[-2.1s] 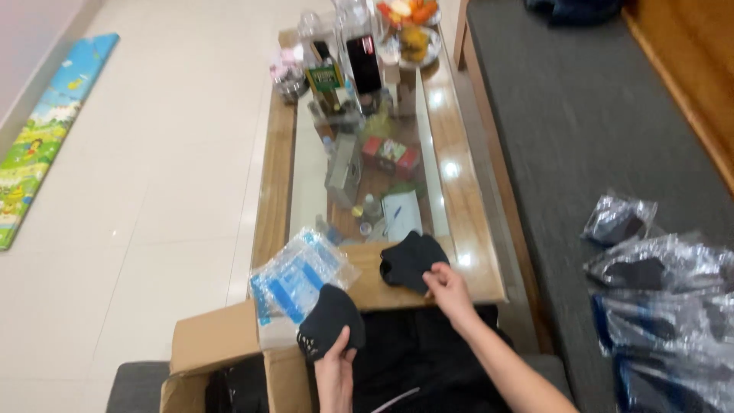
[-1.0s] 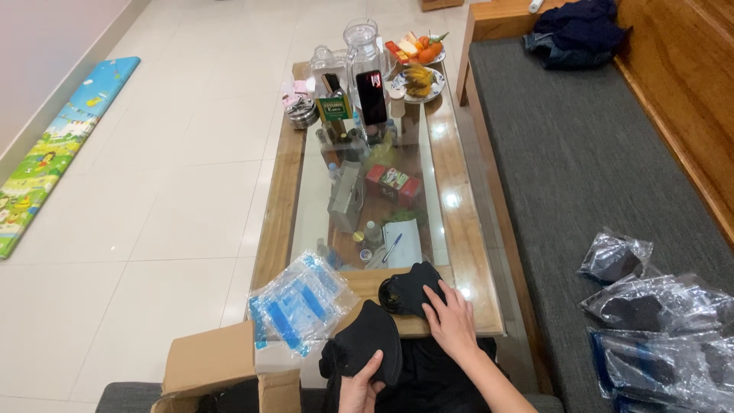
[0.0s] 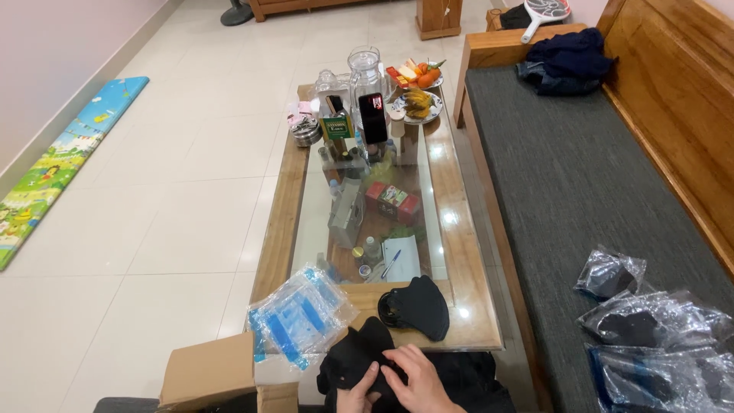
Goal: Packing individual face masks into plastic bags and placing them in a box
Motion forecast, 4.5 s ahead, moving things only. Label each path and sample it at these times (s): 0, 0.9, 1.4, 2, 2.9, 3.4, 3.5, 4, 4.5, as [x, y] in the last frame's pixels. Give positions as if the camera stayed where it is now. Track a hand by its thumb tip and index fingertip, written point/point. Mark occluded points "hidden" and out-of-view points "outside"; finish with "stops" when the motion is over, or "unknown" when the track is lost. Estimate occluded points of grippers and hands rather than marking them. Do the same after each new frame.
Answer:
stack of black face masks: [354, 359] [338, 365] [351, 367] [365, 353] [351, 353] [336, 357] [333, 363] [339, 363] [349, 363]
black face mask: hidden hidden hidden hidden hidden [375, 362] [383, 346] [412, 304] [409, 303]
left hand: [374, 368]/[366, 354] [349, 378]/[340, 367] [362, 381]/[354, 372] [376, 366]/[369, 353] [372, 361]/[369, 349] [356, 374]/[350, 365] [345, 375]/[337, 366] [350, 379]/[343, 367] [363, 379]/[353, 364]
right hand: [387, 372]/[385, 356] [435, 320]/[439, 313] [416, 332]/[419, 305] [414, 321]/[417, 295] [385, 364]/[381, 352] [394, 348]/[388, 342] [403, 341]/[400, 333] [433, 322]/[433, 318] [412, 332]/[416, 303]

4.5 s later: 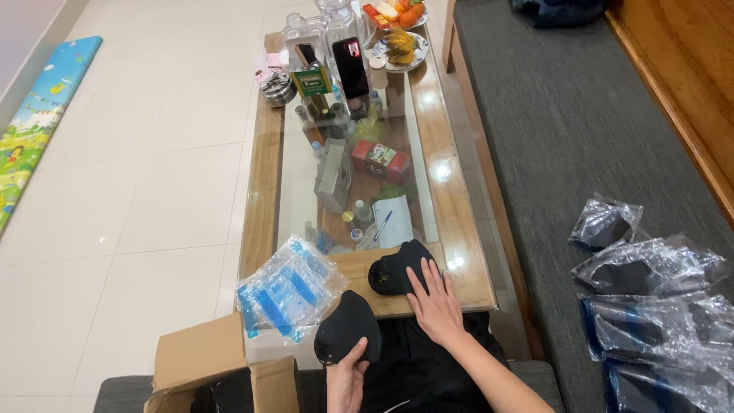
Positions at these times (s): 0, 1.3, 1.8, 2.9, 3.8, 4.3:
stack of black face masks: [347, 329] [365, 324] [350, 322] [327, 338] [353, 329] [367, 317]
left hand: [362, 344]/[351, 330] [380, 339]/[376, 329] [372, 333]/[367, 321] [339, 351]/[332, 344] [365, 343]/[362, 331] [380, 336]/[375, 320]
right hand: [408, 296]/[411, 266] [378, 322]/[371, 292] [379, 333]/[379, 315] [427, 287]/[430, 279] [420, 291]/[421, 271] [391, 320]/[388, 281]

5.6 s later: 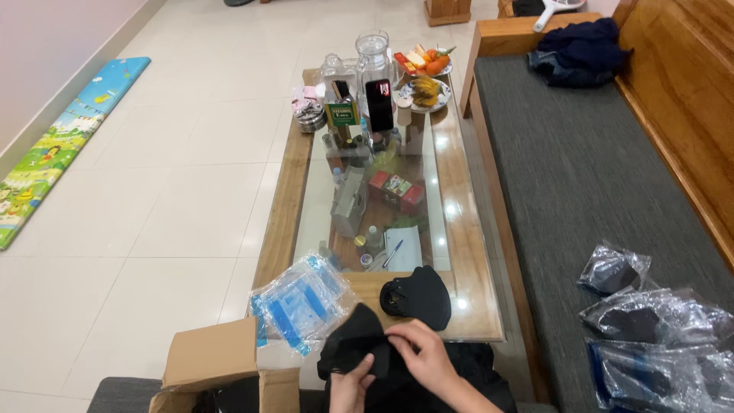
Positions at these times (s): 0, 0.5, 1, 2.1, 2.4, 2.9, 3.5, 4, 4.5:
stack of black face masks: [350, 345] [335, 351] [348, 349] [372, 353] [370, 354] [352, 339] [327, 353] [339, 350] [348, 350]
black face mask: [370, 340] [416, 294] [416, 296] [415, 295] [415, 295] [415, 295] hidden hidden hidden
left hand: [368, 360]/[359, 347] [347, 365]/[337, 353] [358, 365]/[357, 360] [381, 367]/[380, 363] [380, 367]/[380, 366] [378, 359]/[377, 356] [337, 368]/[333, 364] [351, 368]/[351, 364] [362, 370]/[361, 365]
right hand: [394, 341]/[388, 335] [432, 315]/[434, 311] [433, 315]/[446, 294] [388, 333]/[384, 312] [388, 338]/[383, 322] [387, 345]/[386, 333] [426, 312]/[426, 307] [434, 314]/[444, 297] [405, 321]/[405, 295]

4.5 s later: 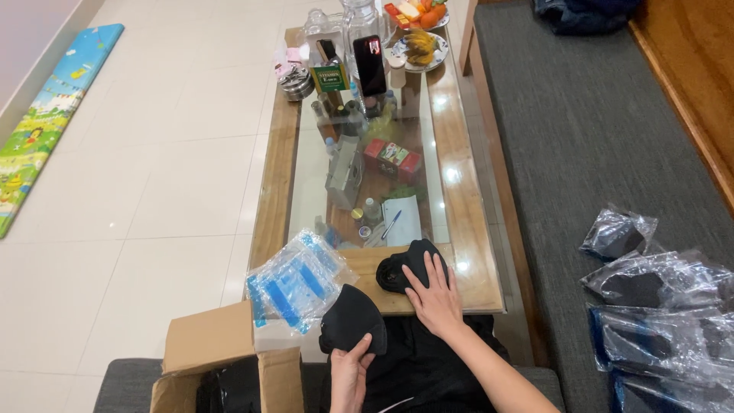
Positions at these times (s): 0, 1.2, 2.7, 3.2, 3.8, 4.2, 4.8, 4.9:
stack of black face masks: [352, 321] [355, 310] [340, 324] [347, 323] [367, 322] [375, 323] [357, 315] [356, 314]
left hand: [366, 339]/[366, 335] [374, 325]/[363, 337] [349, 336]/[348, 333] [357, 334]/[357, 329] [377, 331]/[378, 328] [380, 338]/[380, 334] [371, 328]/[371, 325] [372, 327]/[370, 323]
right hand: [407, 290]/[406, 265] [388, 322]/[387, 309] [430, 282]/[444, 256] [419, 284]/[421, 260] [386, 316]/[387, 282] [390, 314]/[387, 285] [381, 324]/[379, 310] [381, 324]/[378, 313]

